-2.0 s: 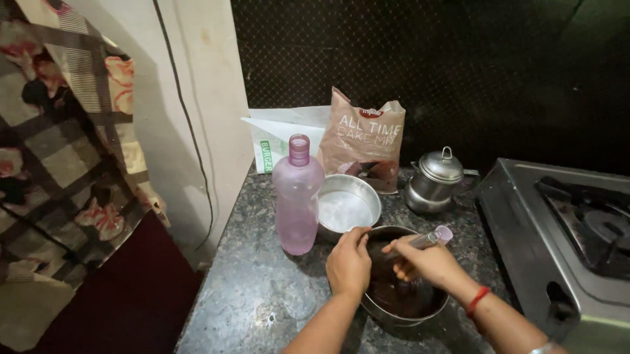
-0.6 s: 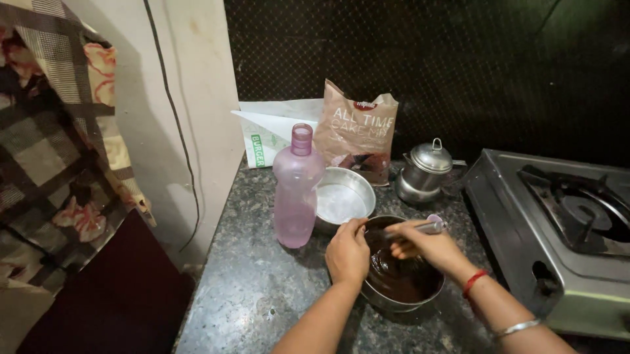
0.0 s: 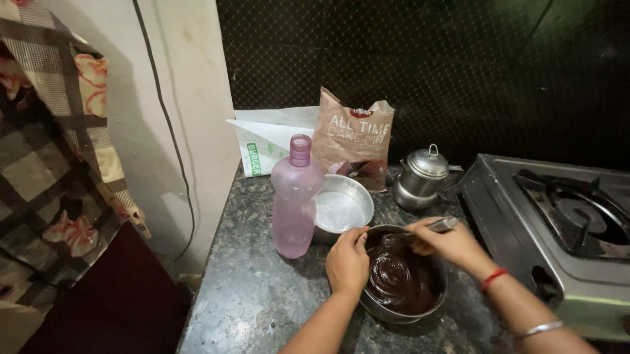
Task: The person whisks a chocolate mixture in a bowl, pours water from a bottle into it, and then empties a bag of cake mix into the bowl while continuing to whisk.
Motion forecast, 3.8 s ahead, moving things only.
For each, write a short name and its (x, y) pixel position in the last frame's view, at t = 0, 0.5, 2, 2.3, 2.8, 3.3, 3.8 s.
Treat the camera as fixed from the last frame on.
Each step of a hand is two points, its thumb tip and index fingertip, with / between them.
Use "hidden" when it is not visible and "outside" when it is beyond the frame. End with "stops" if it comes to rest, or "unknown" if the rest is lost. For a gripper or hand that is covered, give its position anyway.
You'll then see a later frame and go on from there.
steel whisk: (421, 232) (443, 253) (453, 232) (479, 201) (481, 198) stops
right hand: (418, 227)/(409, 229) (437, 248)/(436, 258) (448, 220)/(441, 234) (484, 180)/(468, 198) stops

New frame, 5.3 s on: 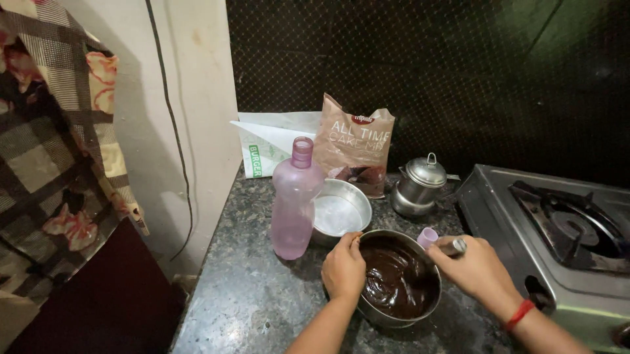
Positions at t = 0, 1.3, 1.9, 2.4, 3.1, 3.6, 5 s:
steel whisk: (440, 254) (409, 279) (414, 240) (434, 279) (422, 249) (423, 248) (395, 264)
right hand: (432, 249)/(437, 247) (402, 278)/(390, 283) (410, 239)/(401, 239) (432, 267)/(425, 279) (428, 236)/(419, 246) (428, 231)/(420, 244) (394, 256)/(381, 266)

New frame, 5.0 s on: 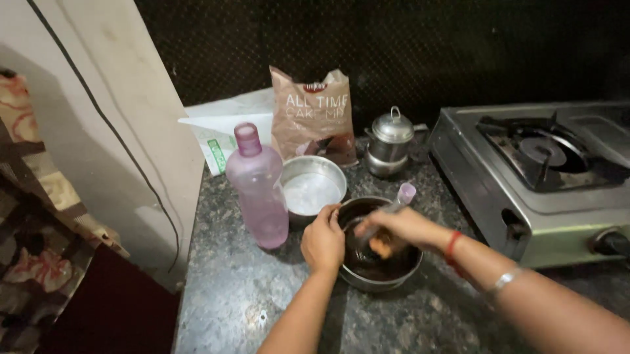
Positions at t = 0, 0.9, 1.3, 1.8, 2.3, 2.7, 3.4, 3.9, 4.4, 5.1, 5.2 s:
steel whisk: (374, 226) (408, 188) (407, 231) (392, 236) (384, 235) (371, 211) (410, 228) (414, 212) (411, 214) (425, 163) (429, 154)
left hand: (335, 212)/(338, 207) (332, 209)/(335, 203) (332, 211)/(335, 203) (332, 210)/(335, 203) (333, 209)/(335, 205) (340, 213)/(341, 207) (341, 210)/(342, 204) (341, 210)/(343, 205) (339, 211)/(339, 205) (332, 197)/(327, 200) (330, 189)/(323, 192)
right hand: (371, 219)/(361, 231) (394, 191)/(400, 199) (396, 232)/(399, 243) (382, 236)/(378, 248) (375, 241)/(369, 247) (362, 210)/(357, 215) (396, 212)/(400, 226) (400, 209)/(405, 216) (402, 207)/(401, 216) (424, 148)/(413, 161) (429, 140)/(414, 153)

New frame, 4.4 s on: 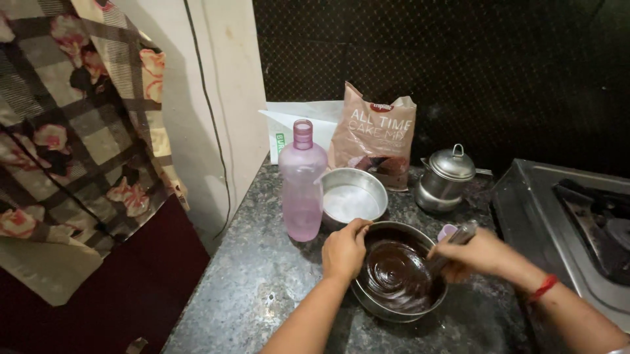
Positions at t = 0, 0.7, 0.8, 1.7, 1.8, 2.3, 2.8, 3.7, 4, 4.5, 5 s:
steel whisk: (441, 258) (465, 205) (471, 196) (450, 198) (445, 204) (415, 240) (417, 239) (414, 240) stops
pink plastic bottle: (302, 185) (302, 185) (302, 185) (302, 185) (302, 185) (308, 184) (316, 197) (316, 206) (314, 205) (319, 206) (312, 185)
left hand: (365, 227)/(368, 222) (362, 211)/(357, 212) (361, 201)/(354, 203) (331, 175)/(261, 141) (330, 179)/(256, 148) (325, 199)/(289, 168) (320, 217)/(325, 176) (315, 222)/(338, 195) (313, 220)/(336, 194) (319, 227)/(330, 191) (332, 206)/(295, 172)
right hand: (433, 247)/(429, 256) (468, 189)/(453, 199) (474, 181)/(456, 191) (451, 183)/(438, 192) (438, 193)/(430, 200) (404, 237)/(407, 244) (407, 235)/(405, 242) (407, 237)/(406, 244) stops

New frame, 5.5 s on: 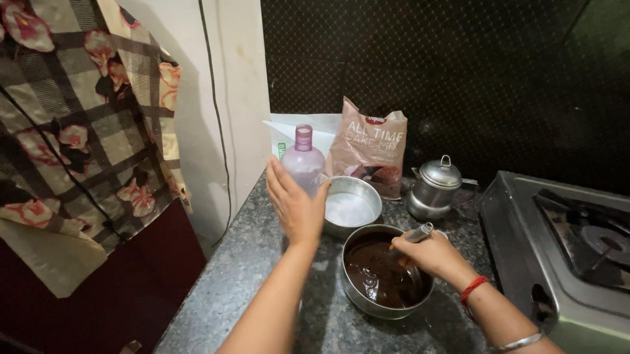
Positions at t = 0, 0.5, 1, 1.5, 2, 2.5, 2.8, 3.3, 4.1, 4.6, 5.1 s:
steel whisk: (406, 246) (409, 252) (411, 231) (423, 270) (385, 239) (424, 237) (396, 263) (399, 235) (392, 239) (430, 242) (422, 270)
left hand: (330, 180)/(271, 158) (369, 222)/(361, 213) (367, 229)/(370, 226) (366, 227)/(368, 225) stops
right hand: (396, 241)/(396, 248) (395, 247)/(396, 257) (402, 227)/(410, 235) (411, 272)/(410, 278) (377, 242)/(375, 242) (420, 237)/(416, 236) (389, 259)/(380, 263) (395, 237)/(389, 234) (389, 243)/(383, 237) (423, 250)/(425, 258) (415, 273)/(407, 277)

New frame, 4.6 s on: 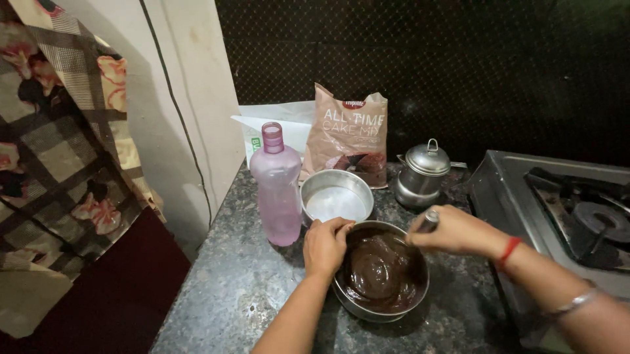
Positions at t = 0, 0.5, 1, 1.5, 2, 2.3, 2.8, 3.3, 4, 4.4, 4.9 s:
steel whisk: (418, 236) (412, 268) (378, 263) (372, 237) (390, 227) (376, 262) (377, 229) (413, 231) (400, 263) (391, 254) (390, 266)
right hand: (412, 246)/(415, 253) (406, 272)/(397, 276) (371, 269)/(365, 273) (365, 240)/(361, 241) (392, 234)/(390, 228) (370, 272)/(359, 266) (373, 235)/(369, 230) (410, 227)/(406, 228) (389, 257)/(387, 271) (386, 245)/(380, 258) (381, 260)/(376, 272)

